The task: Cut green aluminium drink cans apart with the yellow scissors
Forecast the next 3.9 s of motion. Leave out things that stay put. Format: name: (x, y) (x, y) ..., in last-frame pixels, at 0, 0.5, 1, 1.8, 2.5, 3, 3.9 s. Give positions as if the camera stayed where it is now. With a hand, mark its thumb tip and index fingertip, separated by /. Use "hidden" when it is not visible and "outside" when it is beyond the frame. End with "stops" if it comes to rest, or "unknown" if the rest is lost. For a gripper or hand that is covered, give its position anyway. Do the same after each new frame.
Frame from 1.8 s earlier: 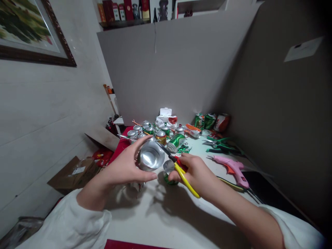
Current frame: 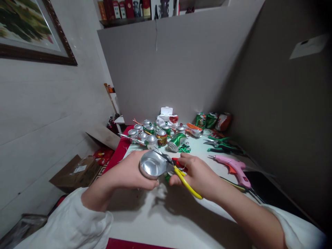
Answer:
green can bottom half: (153, 165) (154, 153) (154, 158) (153, 157) (155, 162) (157, 167) (157, 172)
thin curled aluminium strip: hidden hidden (193, 163) (186, 164) (193, 169) (204, 170) (211, 178)
left hand: (157, 183)/(158, 168) (162, 172)/(154, 135) (160, 173)/(157, 157) (160, 174)/(155, 159) (161, 184)/(160, 165) (161, 191)/(166, 174) (157, 204)/(167, 189)
right hand: (164, 180)/(177, 175) (165, 169)/(175, 174) (164, 178)/(170, 165) (167, 174)/(184, 175) (167, 179)/(181, 177) (168, 185)/(179, 176) (167, 189)/(179, 180)

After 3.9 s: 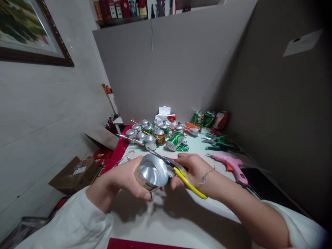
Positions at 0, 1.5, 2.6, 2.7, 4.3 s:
yellow and red handled scissors: (177, 169) (174, 167) (170, 172) (168, 171) (153, 146)
green can bottom half: (153, 172) (151, 164) (144, 172) (142, 171) hidden
thin curled aluminium strip: (206, 176) (197, 182) (191, 191) (183, 196) hidden
left hand: (152, 203)/(163, 188) (150, 179)/(155, 164) (140, 193)/(151, 178) (136, 193)/(148, 178) unknown
right hand: (163, 188)/(176, 178) (161, 177)/(177, 174) (158, 184)/(174, 182) (157, 182)/(171, 181) (148, 155)/(160, 158)

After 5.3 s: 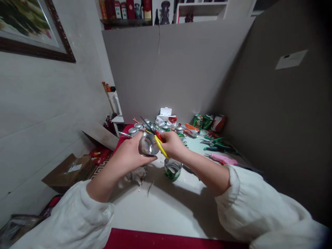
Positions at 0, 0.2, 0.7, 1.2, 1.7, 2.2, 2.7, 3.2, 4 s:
yellow and red handled scissors: (157, 137) (165, 125) (160, 126) (192, 146) (180, 151) (169, 140) (176, 138) (162, 155) (173, 146)
green can bottom half: (149, 145) (153, 131) (149, 129) (191, 154) hidden hidden hidden (199, 151) (199, 151)
green can top half: (173, 169) (173, 169) (173, 169) (173, 169) (173, 169) (164, 154) (154, 147) (155, 156) (149, 141)
thin curled aluminium strip: (149, 188) (149, 188) (157, 167) (144, 164) (136, 164) hidden hidden hidden hidden
left hand: (155, 157)/(148, 134) (161, 162)/(151, 138) (165, 159)/(163, 166) (146, 161)/(141, 168) (137, 160)/(132, 161) (151, 163)/(145, 130) (151, 162)/(154, 148) (157, 160)/(158, 150) (152, 145)/(151, 129)
right hand: (154, 143)/(157, 145) (157, 133)/(160, 135) (152, 128)/(156, 132) (189, 144)/(195, 145) (179, 154)/(185, 156) (171, 149)/(176, 150) (164, 146)/(168, 147) (156, 164)/(162, 165) (163, 153)/(171, 151)

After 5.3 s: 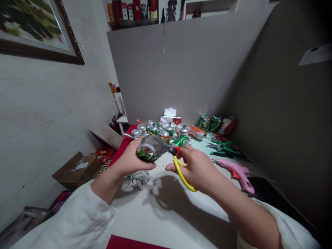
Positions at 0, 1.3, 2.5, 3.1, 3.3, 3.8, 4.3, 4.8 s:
green can top half: (152, 149) (152, 153) (152, 148) (153, 151) (152, 152) (152, 157) (153, 148) (154, 154)
left hand: (158, 165)/(157, 146) (156, 172)/(157, 153) (157, 160)/(155, 138) (157, 164)/(158, 142) (156, 167)/(157, 149) (152, 173)/(157, 158) (158, 161)/(154, 132) (155, 168)/(154, 156)

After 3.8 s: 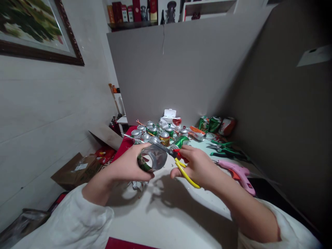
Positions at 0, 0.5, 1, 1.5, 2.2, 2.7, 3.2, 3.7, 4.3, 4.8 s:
green can top half: (152, 158) (153, 149) (154, 155) (148, 157) (149, 152) (149, 148) (153, 151) (152, 151) (152, 156) (153, 151)
thin aluminium offcut: hidden hidden hidden hidden hidden hidden hidden (182, 152) (181, 151) (175, 147)
left hand: (152, 175)/(157, 159) (158, 162)/(153, 132) (154, 170)/(154, 157) (145, 175)/(149, 163) (151, 171)/(153, 142) (152, 161)/(151, 140) (155, 164)/(154, 144) (155, 166)/(154, 149) (152, 173)/(154, 160) (161, 164)/(150, 128)
right hand: (165, 172)/(182, 166) (163, 163)/(178, 167) (166, 168)/(181, 161) (164, 171)/(182, 167) (163, 166)/(180, 168) (161, 168)/(173, 167) (162, 167)/(176, 163) (164, 166)/(181, 167) (163, 169)/(177, 167) (161, 164)/(176, 169)

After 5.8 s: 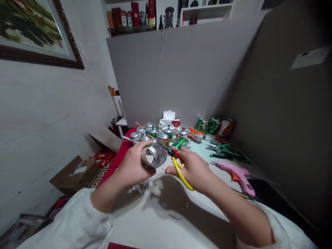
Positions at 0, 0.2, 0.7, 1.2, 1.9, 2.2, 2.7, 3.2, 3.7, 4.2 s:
green can top half: (154, 155) (152, 155) (151, 160) (153, 150) (152, 153) (150, 154) (152, 157) (156, 144) (155, 154) (154, 155)
left hand: (152, 166)/(156, 145) (152, 167)/(155, 144) (153, 176)/(159, 157) (156, 166)/(151, 136) (157, 167)/(153, 152) (155, 169)/(152, 152) (155, 175)/(154, 159) (160, 162)/(146, 127) (157, 165)/(157, 148) (160, 168)/(154, 154)
right hand: (162, 168)/(178, 167) (163, 167)/(181, 167) (164, 173)/(178, 165) (164, 163)/(179, 168) (164, 168)/(178, 165) (164, 169)/(182, 167) (163, 172)/(177, 167) (164, 162)/(179, 168) (162, 169)/(174, 161) (166, 169)/(185, 167)

